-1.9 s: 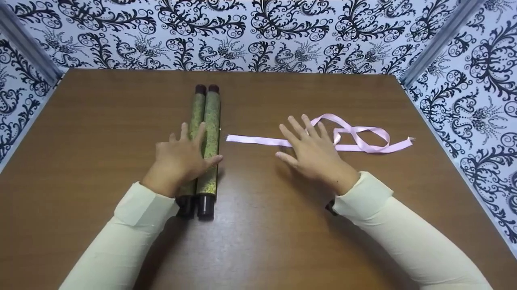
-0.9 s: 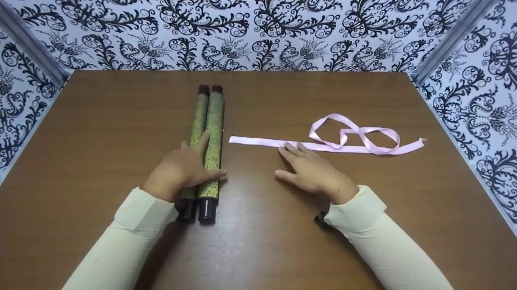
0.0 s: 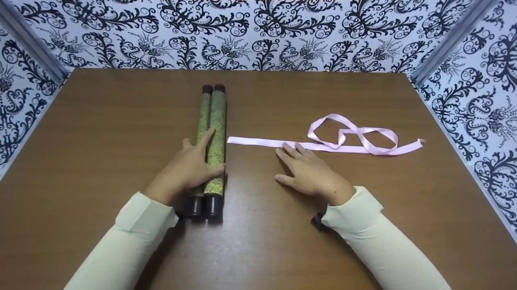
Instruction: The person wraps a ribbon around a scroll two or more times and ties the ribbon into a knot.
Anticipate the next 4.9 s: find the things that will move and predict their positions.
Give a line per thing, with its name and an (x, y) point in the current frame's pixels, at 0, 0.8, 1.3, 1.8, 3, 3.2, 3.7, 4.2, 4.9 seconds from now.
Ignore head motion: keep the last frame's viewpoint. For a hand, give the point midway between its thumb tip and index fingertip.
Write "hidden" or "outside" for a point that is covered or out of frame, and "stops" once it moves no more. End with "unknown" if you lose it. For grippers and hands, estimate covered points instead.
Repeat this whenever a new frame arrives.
green double-roller scroll: (210, 147) (245, 149) (252, 154) stops
pink satin ribbon: (341, 141) (341, 141) (341, 141) (341, 141) (339, 142) (340, 142) (332, 144) (319, 146) (318, 145)
left hand: (221, 147) (256, 150) (264, 159) (236, 145) (233, 152) (227, 153) (196, 160) (167, 165) (229, 150)

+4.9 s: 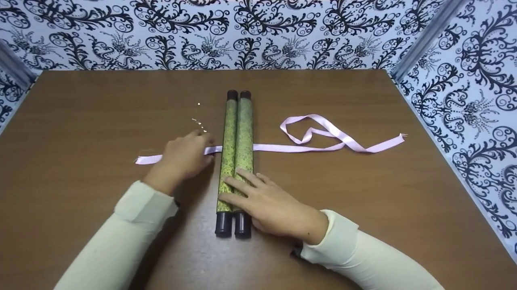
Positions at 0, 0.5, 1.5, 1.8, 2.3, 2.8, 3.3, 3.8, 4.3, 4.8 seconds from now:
pink satin ribbon: (304, 144) (303, 146) (285, 154) (272, 153) (261, 152) (220, 156) stops
left hand: (213, 152) (217, 152) (183, 157) (160, 160) (123, 164) (110, 166) (172, 153) (212, 157) (217, 158) (201, 154)
right hand: (236, 203) (237, 204) (242, 208) (241, 208) (242, 209) stops

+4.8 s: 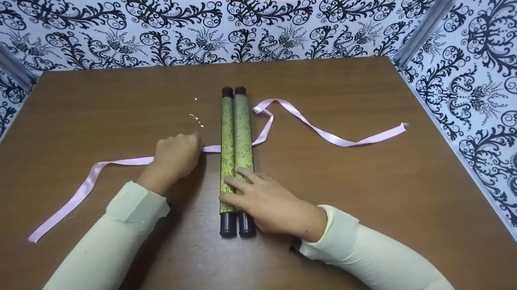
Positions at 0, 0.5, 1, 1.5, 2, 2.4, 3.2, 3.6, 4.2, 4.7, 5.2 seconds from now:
pink satin ribbon: (215, 149) (214, 149) (214, 151) (215, 151) (217, 151) (259, 134) (257, 152) (256, 150) stops
left hand: (197, 149) (176, 151) (170, 149) (214, 151) (215, 155) (213, 154) (213, 150) (217, 149) (209, 162) (208, 169) (216, 176)
right hand: (239, 206) (240, 206) (242, 212) (241, 210) (259, 152) (262, 155) (281, 161) (279, 155) (288, 129) (286, 131) (280, 136)

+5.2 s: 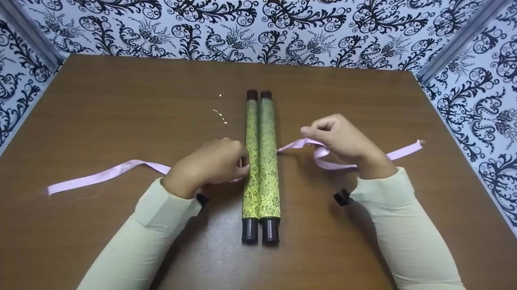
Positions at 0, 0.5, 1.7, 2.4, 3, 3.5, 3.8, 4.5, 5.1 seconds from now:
pink satin ribbon: (283, 148) (282, 145) (268, 163) (271, 168) (268, 164) (260, 155) (259, 153) (255, 159) (257, 153)
left hand: (242, 174) (252, 165) (278, 185) (271, 155) (265, 156) (249, 137) (247, 132) (246, 131) (219, 133)
right hand: (309, 140) (305, 128) (293, 130) (283, 143) (281, 144) (281, 182) (288, 176) (277, 183) (298, 163)

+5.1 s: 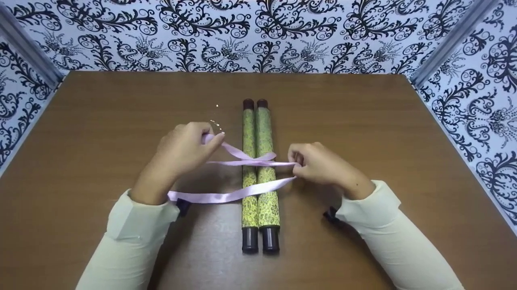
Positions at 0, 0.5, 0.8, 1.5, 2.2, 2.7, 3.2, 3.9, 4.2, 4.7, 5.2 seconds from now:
pink satin ribbon: (254, 162) (255, 154) (255, 152) (254, 153) (257, 153) (257, 151) stops
left hand: (216, 145) (191, 137) (172, 127) (207, 132) (252, 153) (251, 153) (250, 153) (255, 149) (254, 149) (258, 156) (259, 158)
right hand: (296, 170) (307, 153) (319, 151) (310, 147) (292, 166) (308, 148) (323, 135) (283, 151) (280, 152) (279, 138) (277, 140)

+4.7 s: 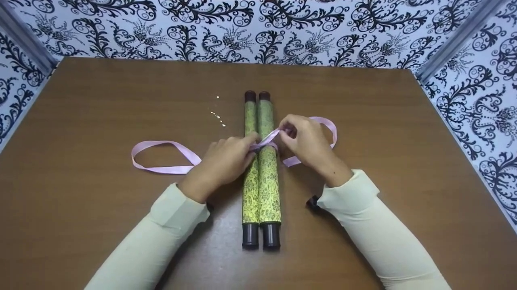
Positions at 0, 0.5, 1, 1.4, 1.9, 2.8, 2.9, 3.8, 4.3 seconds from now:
left hand: (259, 150) (261, 152) (260, 149) (258, 147) (260, 148) (257, 147) (257, 147) (253, 144) (246, 147)
right hand: (282, 133) (280, 134) (267, 145) (265, 156) (265, 160) (276, 145) (275, 144) (297, 129) (315, 133)

